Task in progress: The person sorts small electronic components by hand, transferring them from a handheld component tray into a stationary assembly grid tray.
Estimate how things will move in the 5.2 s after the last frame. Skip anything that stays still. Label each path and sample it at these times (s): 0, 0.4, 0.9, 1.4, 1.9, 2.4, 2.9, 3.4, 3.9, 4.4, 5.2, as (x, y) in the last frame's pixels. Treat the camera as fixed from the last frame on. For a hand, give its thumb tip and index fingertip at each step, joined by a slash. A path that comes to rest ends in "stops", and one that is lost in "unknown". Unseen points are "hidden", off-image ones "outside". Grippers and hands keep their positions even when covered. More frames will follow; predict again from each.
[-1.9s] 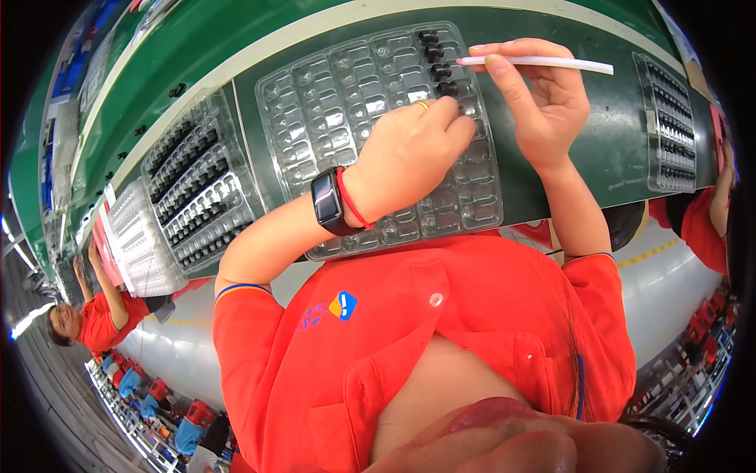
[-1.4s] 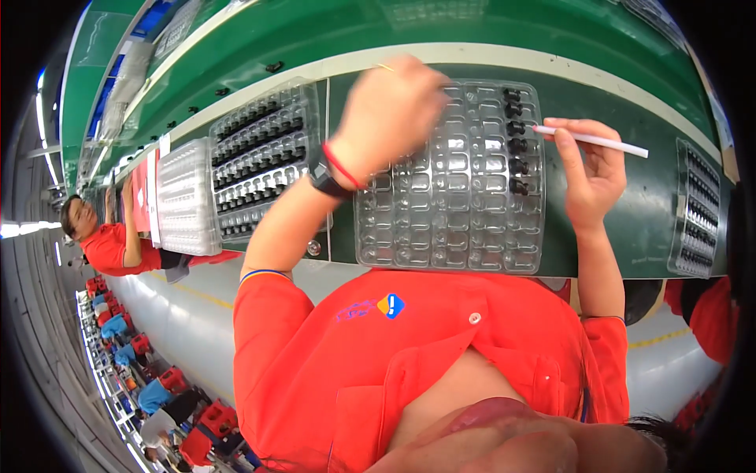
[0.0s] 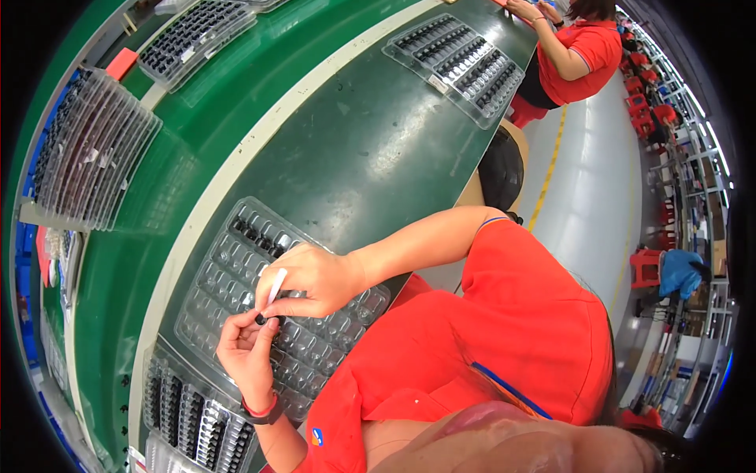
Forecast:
white stick tool: (275, 287) (293, 322) (304, 332) (274, 300) (273, 284) (287, 264) (292, 280) (295, 280) (294, 279) (284, 265) (298, 191)
small black component: (261, 319) (270, 327) (274, 331) (269, 326) (264, 321) (275, 307) (274, 303) (277, 303) (278, 301) (274, 297) (330, 276)
left hand: (273, 320)/(257, 309) (279, 332)/(265, 316) (284, 336)/(270, 319) (278, 328)/(265, 318) (274, 323)/(261, 313) (282, 314)/(269, 305) (283, 305)/(270, 302) (287, 305)/(273, 302) (287, 305)/(273, 304) (282, 304)/(271, 299) (331, 285)/(323, 273)
right hand: (271, 311)/(268, 303) (284, 337)/(279, 328) (290, 333)/(284, 331) (274, 332)/(270, 321) (270, 318)/(263, 309) (277, 294)/(269, 290) (283, 298)/(273, 299) (286, 296)/(276, 299) (284, 295)/(276, 298) (279, 285)/(266, 283) (278, 218)/(270, 204)

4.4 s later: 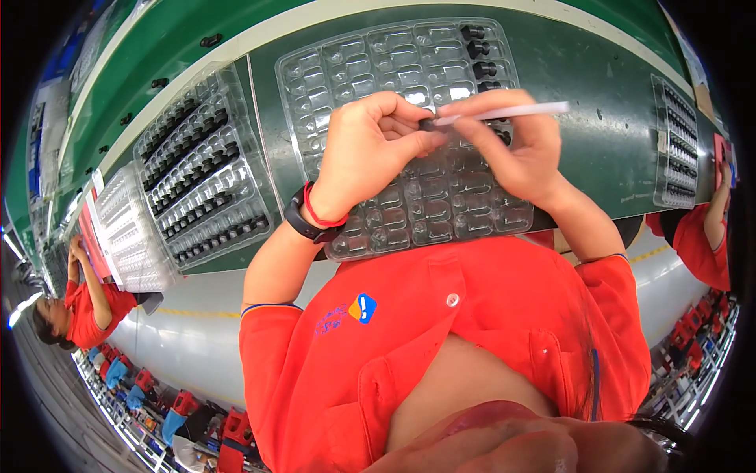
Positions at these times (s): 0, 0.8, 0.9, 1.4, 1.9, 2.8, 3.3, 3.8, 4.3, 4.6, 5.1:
white stick tool: (501, 114) (592, 90) (592, 91) (588, 94) (578, 103) (496, 119) (496, 118) (492, 118) (555, 89) (562, 74) (534, 71)
small black component: (430, 123) (511, 163) (509, 163) (503, 156) stops
small black component: (210, 40) (210, 40) (210, 40) (210, 40) (287, 3) (437, 118) (439, 118) (437, 117) (444, 121) (471, 143) (508, 178)
left hand: (432, 136)/(424, 121) (497, 169)/(509, 154) (495, 173)/(505, 158) (370, 38)/(365, 12) (299, 11)/outside (443, 132)/(431, 117) (441, 131)/(433, 114) (446, 128)/(434, 115) (449, 133)/(439, 112) (496, 193)/(512, 178) (483, 189)/(498, 175)
right hand: (469, 121)/(467, 107) (550, 81)/(566, 67) (549, 83)/(564, 67) (551, 83)/(563, 69) (539, 94)/(550, 81) (463, 122)/(462, 112) (464, 122)/(463, 112) (459, 117)/(458, 107) (514, 87)/(522, 70) (520, 69)/(529, 58) (498, 79)/(504, 71)

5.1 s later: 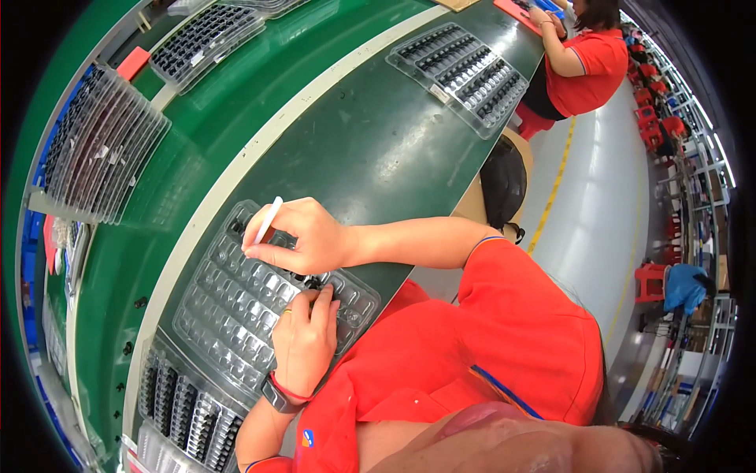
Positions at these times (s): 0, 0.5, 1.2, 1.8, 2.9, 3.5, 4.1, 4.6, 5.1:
white stick tool: (268, 221) (282, 239) (296, 222) (288, 261) (286, 278) (286, 281) (283, 203) (271, 210) (287, 189)
small black component: (128, 348) (126, 338) (125, 325) (277, 301) (281, 298) (277, 301) (275, 305) (306, 301) (340, 297)
small black component: (141, 303) (141, 303) (141, 303) (141, 303) hidden hidden hidden hidden (184, 212)
left hand: (333, 306)/(329, 291) (157, 336)/(147, 327) (129, 322)/(122, 320) (286, 310)/(272, 298) (285, 305)/(273, 301) (285, 304)/(273, 303) (281, 308)/(265, 297) (355, 308)/(346, 288) (180, 230)/(171, 207)
right hand: (255, 254)/(253, 246) (264, 261)/(258, 256) (283, 241)/(273, 234) (280, 280)/(267, 276) (277, 299)/(270, 296) (279, 293)/(270, 296) (268, 230)/(259, 216) (257, 235)/(253, 218) (270, 217)/(262, 204)

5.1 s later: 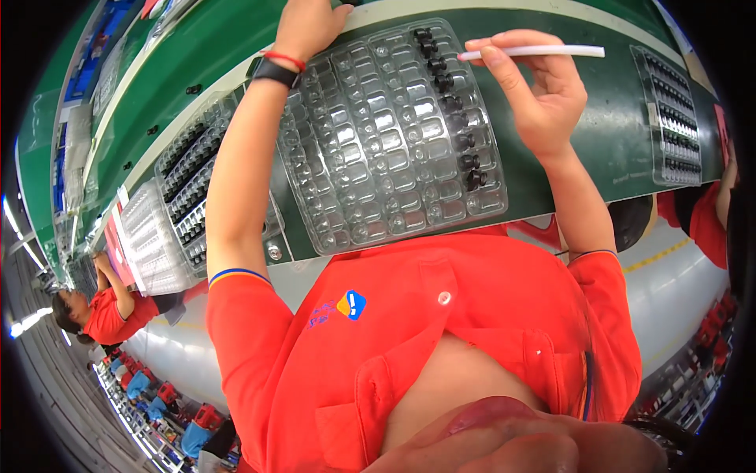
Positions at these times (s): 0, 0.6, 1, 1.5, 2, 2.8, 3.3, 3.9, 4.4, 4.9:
white stick tool: (532, 51) (483, 89) (457, 107) (455, 111) (454, 113) (501, 50) (509, 61) (507, 65) (479, 95) (457, 113)
small black component: (350, 2) (410, 119) (408, 121) (408, 122) (408, 124) (450, 169) (484, 204) (476, 201) stops
small black component: (194, 89) (194, 89) (194, 89) (194, 89) (194, 89) (194, 89) (194, 89) (243, 46) (388, 120) (395, 123)
left hand: (345, 8)/outside (412, 131)/(408, 107) (410, 133)/(405, 116) (413, 133)/(403, 119) (414, 135)/(403, 122) (446, 180)/(452, 156) (481, 212)/(486, 190) (249, 45)/(254, 28) (410, 131)/(405, 111) (412, 132)/(406, 115)
right hand: (490, 56)/(495, 40) (449, 99)/(447, 85) (428, 117)/(424, 108) (427, 120)/(419, 110) (423, 120)/(417, 112) (459, 61)/(463, 43) (471, 69)/(470, 52) (471, 71)/(469, 53) (444, 104)/(439, 90) (429, 123)/(419, 115)

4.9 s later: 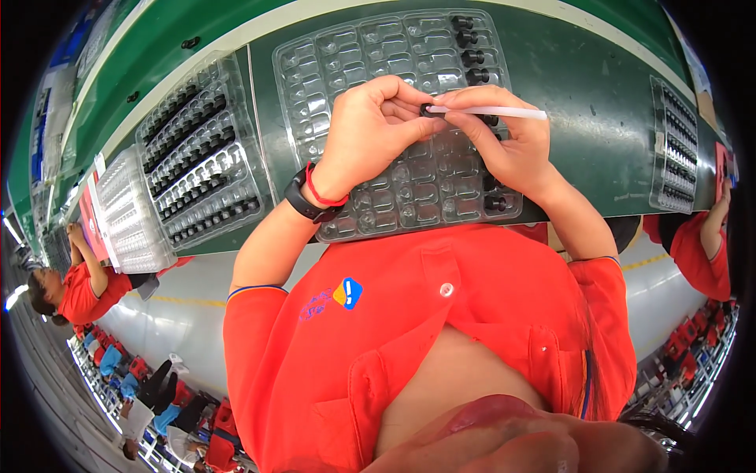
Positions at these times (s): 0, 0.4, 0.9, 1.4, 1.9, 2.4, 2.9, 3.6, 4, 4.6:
white stick tool: (488, 111) (489, 112) (487, 115) (533, 83) (539, 86) (539, 88) (530, 84) (492, 113) (483, 112) (482, 112)
small black component: (430, 111) (427, 112) (428, 115) (431, 108) (425, 11) (415, 18) stops
small black component: (190, 43) (190, 43) (190, 43) (190, 43) (190, 43) (190, 43) (236, 10) (427, 105) (424, 109) (424, 112)
left hand: (434, 120)/(428, 102) (440, 125)/(429, 110) (432, 122)/(427, 108) (432, 120)/(428, 103) (424, 21)/(429, 3) (415, 22)/(416, 10) (237, 8)/outside (428, 119)/(422, 101) stops
right hand: (456, 115)/(449, 105) (454, 115)/(448, 104) (452, 115)/(448, 106) (492, 89)/(494, 73) (500, 86)/(504, 71) (502, 88)/(504, 73) (494, 87)/(495, 73) (458, 115)/(454, 104) (452, 117)/(445, 104) (449, 116)/(443, 105)

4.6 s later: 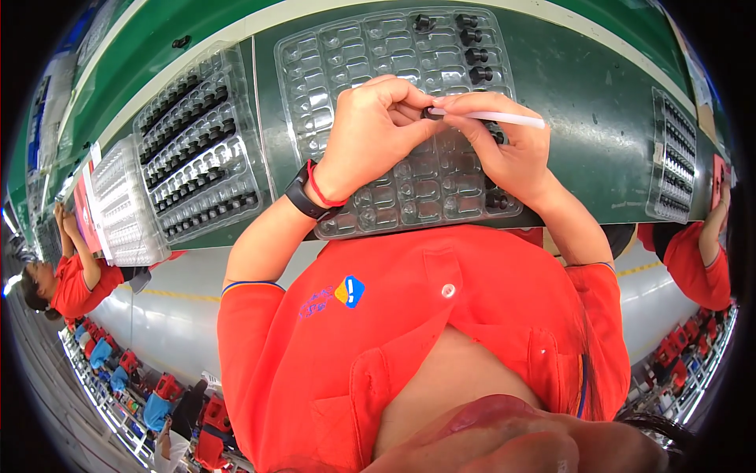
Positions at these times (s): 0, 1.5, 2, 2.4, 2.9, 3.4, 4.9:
white stick tool: (488, 116) (520, 103) (519, 103) (515, 112) (488, 121) (487, 121) (533, 104)
small black component: (432, 112) (425, 38) (425, 38) (425, 38) (425, 38) (425, 38) hidden
small black component: (181, 41) (181, 41) (230, 0) (431, 117) (426, 119) (425, 119) hidden
left hand: (432, 124)/(424, 105) outside (234, 14)/(233, 1) (427, 132)/(423, 111) (433, 132)/(426, 115) (431, 132)/(425, 113) (430, 64)/(438, 51)
right hand: (455, 118)/(449, 107) (485, 104)/(487, 94) (487, 105)/(488, 95) (476, 113)/(477, 100) (455, 125)/(451, 114) (455, 125)/(448, 115) (493, 102)/(497, 90)

